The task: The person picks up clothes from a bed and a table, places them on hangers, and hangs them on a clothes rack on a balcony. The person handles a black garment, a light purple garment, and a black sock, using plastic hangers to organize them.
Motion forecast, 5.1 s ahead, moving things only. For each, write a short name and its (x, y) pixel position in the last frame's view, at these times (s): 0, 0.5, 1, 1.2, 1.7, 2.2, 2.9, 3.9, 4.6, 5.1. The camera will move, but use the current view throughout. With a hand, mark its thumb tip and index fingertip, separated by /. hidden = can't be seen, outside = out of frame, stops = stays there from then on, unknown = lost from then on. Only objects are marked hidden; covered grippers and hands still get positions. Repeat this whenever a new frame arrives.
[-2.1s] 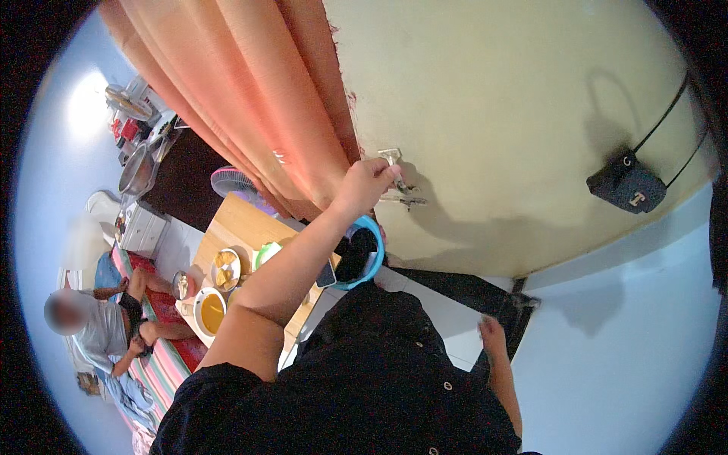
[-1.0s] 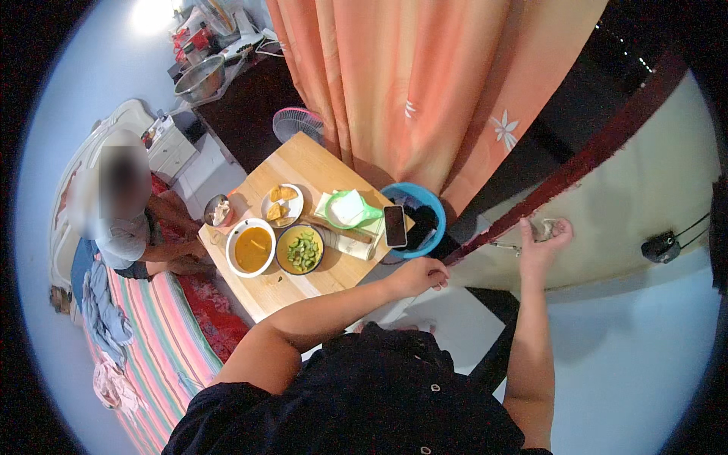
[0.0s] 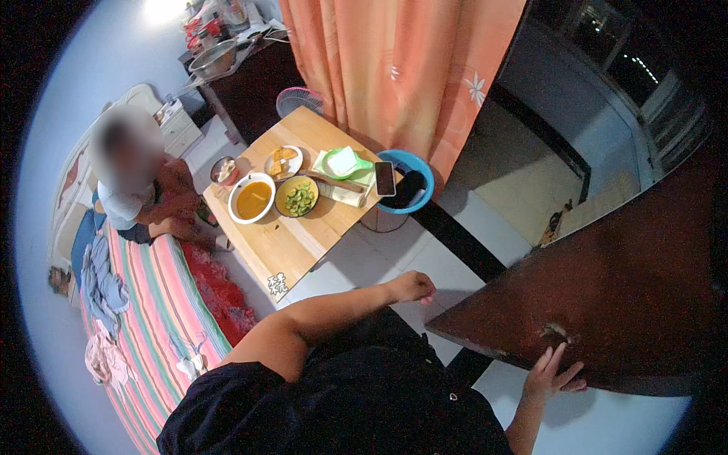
wooden door, cream and dark red: (603, 296) (609, 302) (610, 274) (590, 240) stops
white socks: (191, 364) (191, 364) (191, 364) (191, 364) (191, 364) (191, 364) (191, 364) (174, 376) stops
bunch of light blue hangers: (191, 350) (191, 350) (191, 350) (191, 350) (191, 350) (191, 350) (191, 350) (194, 361) (208, 366) (275, 290)
left hand: (432, 289)/(432, 293) (425, 293)/(426, 296) (411, 294)/(414, 295) (395, 279)/(397, 282) (340, 255)/(344, 258) (313, 325)/(317, 327) (242, 373)/(242, 370) (180, 381)/(173, 381) (239, 383)/(237, 377) (301, 319)/(300, 307)
right hand: (548, 348)/(561, 340) (544, 356)/(554, 343) (475, 304)/(481, 285) (457, 280)/(456, 260) (398, 241)/(388, 225) (367, 226)/(353, 217) (285, 292)/(271, 288) (210, 342)/(207, 339) (234, 360)/(235, 356) (316, 289)/(309, 274)

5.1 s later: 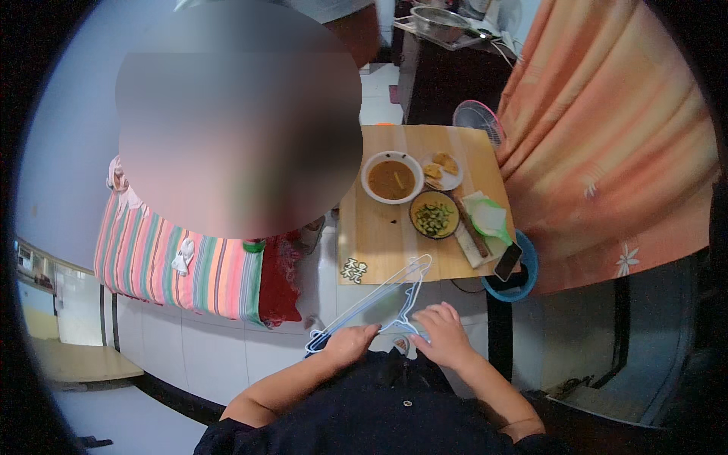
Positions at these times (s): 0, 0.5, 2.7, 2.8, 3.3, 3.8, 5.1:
bunch of light blue hangers: (375, 305) (378, 288) (402, 247) stops
white hanger: hidden hidden (342, 237) (365, 237) (456, 298) (485, 326) (609, 300)
black jeans: (514, 279) (514, 279) (514, 279) (514, 279) (514, 279) (514, 277) (631, 350)
left hand: (370, 339)/(378, 327) (362, 313)/(360, 308) (374, 270)/(366, 263) (395, 278)/(384, 265) (452, 314)/(446, 312) (488, 344)/(484, 342) (600, 327)/(603, 314)
right hand: (416, 338)/(419, 319) (477, 326)/(479, 310) (518, 316)/(514, 309) (516, 315)/(512, 309) (524, 298)/(523, 288) (515, 291)/(511, 274) (645, 385)/(656, 361)

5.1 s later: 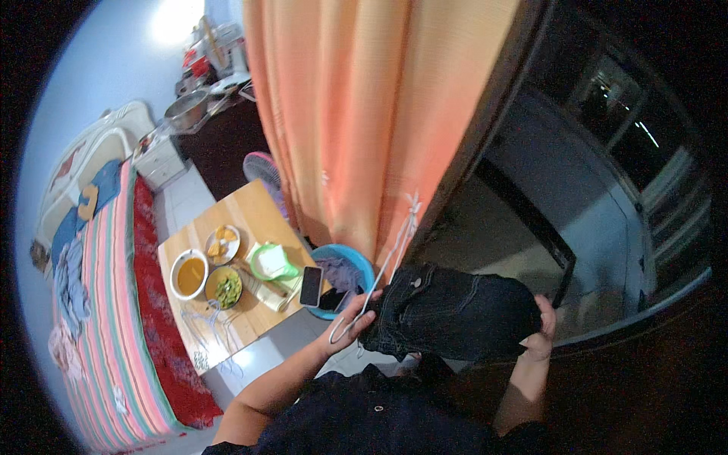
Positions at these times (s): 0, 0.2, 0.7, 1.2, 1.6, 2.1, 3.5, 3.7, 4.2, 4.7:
white hanger: (373, 279) (433, 281) (552, 196) (578, 204) (566, 175) (493, 212) hidden hidden hidden hidden
black jeans: (455, 313) (499, 310) (561, 255) (567, 242) (551, 245) (496, 299) outside outside outside hidden
left hand: (374, 316)/(379, 296) (419, 307)/(428, 293) (559, 211)/(565, 198) (592, 211)/(595, 200) (566, 201)/(570, 188) (500, 244)/(485, 235) outside unknown
right hand: (526, 338)/(534, 292) (556, 329)/(562, 295) (578, 287)/(585, 277) (541, 252)/(559, 240) (549, 231)/(549, 219) (497, 276)/(499, 242) outside outside unknown

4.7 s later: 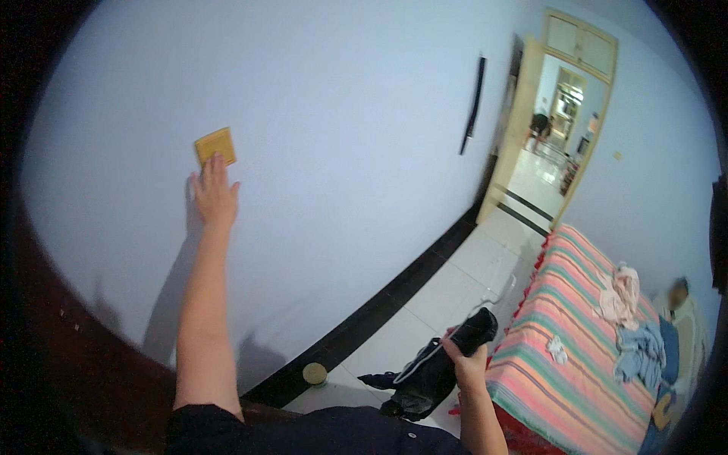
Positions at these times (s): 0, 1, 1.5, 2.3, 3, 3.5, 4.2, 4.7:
white hanger: (461, 324) (459, 279) (408, 261) (403, 227) (470, 291) (500, 307) (511, 266) (525, 279)
black jeans: (435, 370) (437, 353) (415, 329) (415, 326) (488, 378) (493, 405) (509, 355) (502, 361)
left hand: (236, 182)/(220, 155) (462, 313)/(465, 300) (436, 254)/(436, 249) (436, 243)/(435, 236) (489, 308)/(500, 289) (485, 344)/(514, 312) (528, 282)/(529, 271) (524, 276)/(522, 290)
right hand: (443, 343)/(452, 334) (451, 332)/(454, 319) (463, 328)/(468, 313) (420, 384)/(427, 371) (562, 401)/(551, 397) (560, 429)/(569, 418) (529, 444)/(547, 436) (551, 453)/(557, 450)

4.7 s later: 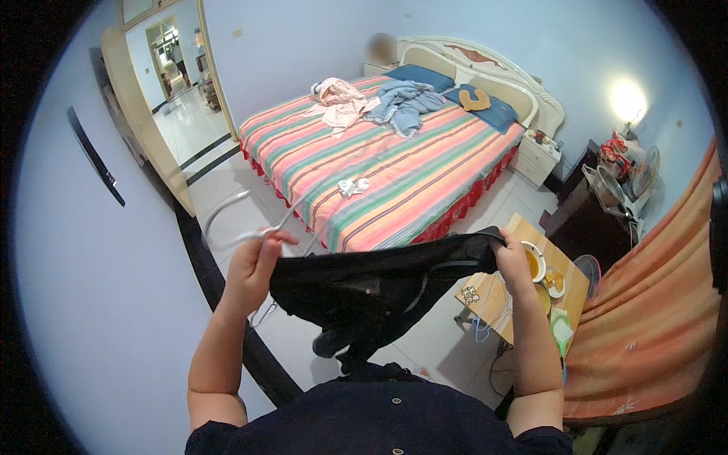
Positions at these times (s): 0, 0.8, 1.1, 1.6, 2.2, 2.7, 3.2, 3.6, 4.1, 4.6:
white hanger: (279, 237) (388, 280) (437, 313) (549, 304) (666, 340) (679, 369) hidden hidden hidden hidden
black jeans: (370, 290) (469, 316) (516, 327) (565, 365) (660, 401) (638, 422) (640, 425) hidden hidden hidden
left hand: (275, 240)/(291, 243) (322, 296)/(341, 280) (382, 301)/(396, 298) (507, 288)/(514, 287) (664, 301)/(667, 303) (690, 330)/(689, 340) unknown
right hand: (490, 241)/(487, 233) (577, 303)/(569, 289) (607, 332)/(601, 316) (631, 376)/(634, 365) unknown

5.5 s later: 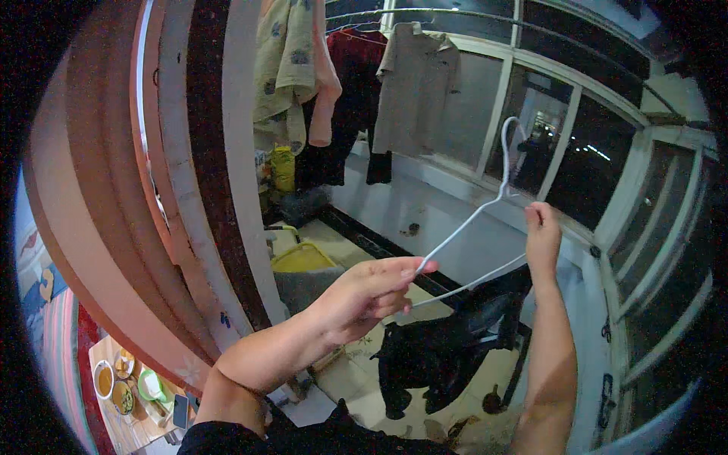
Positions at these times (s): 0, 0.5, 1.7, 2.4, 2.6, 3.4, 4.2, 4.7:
white hanger: (483, 239) (478, 164) (462, 77) hidden hidden hidden hidden hidden
black jeans: (449, 347) (461, 258) (425, 156) (443, 109) (433, 117) (420, 177) hidden hidden
left hand: (411, 274)/(431, 270) (440, 159)/(454, 163) (451, 63)/(451, 61) (442, 53)/(427, 41) (436, 82)/(419, 69) (430, 289)/(421, 288) (388, 434)/(383, 435) outside
right hand: (527, 208)/(530, 208) (514, 153)/(516, 153) (455, 188)/(455, 183) (490, 137)/(494, 136) (488, 140)/(487, 136) (441, 250)/(437, 233) (348, 361)/(332, 351) (288, 441)/(274, 439)

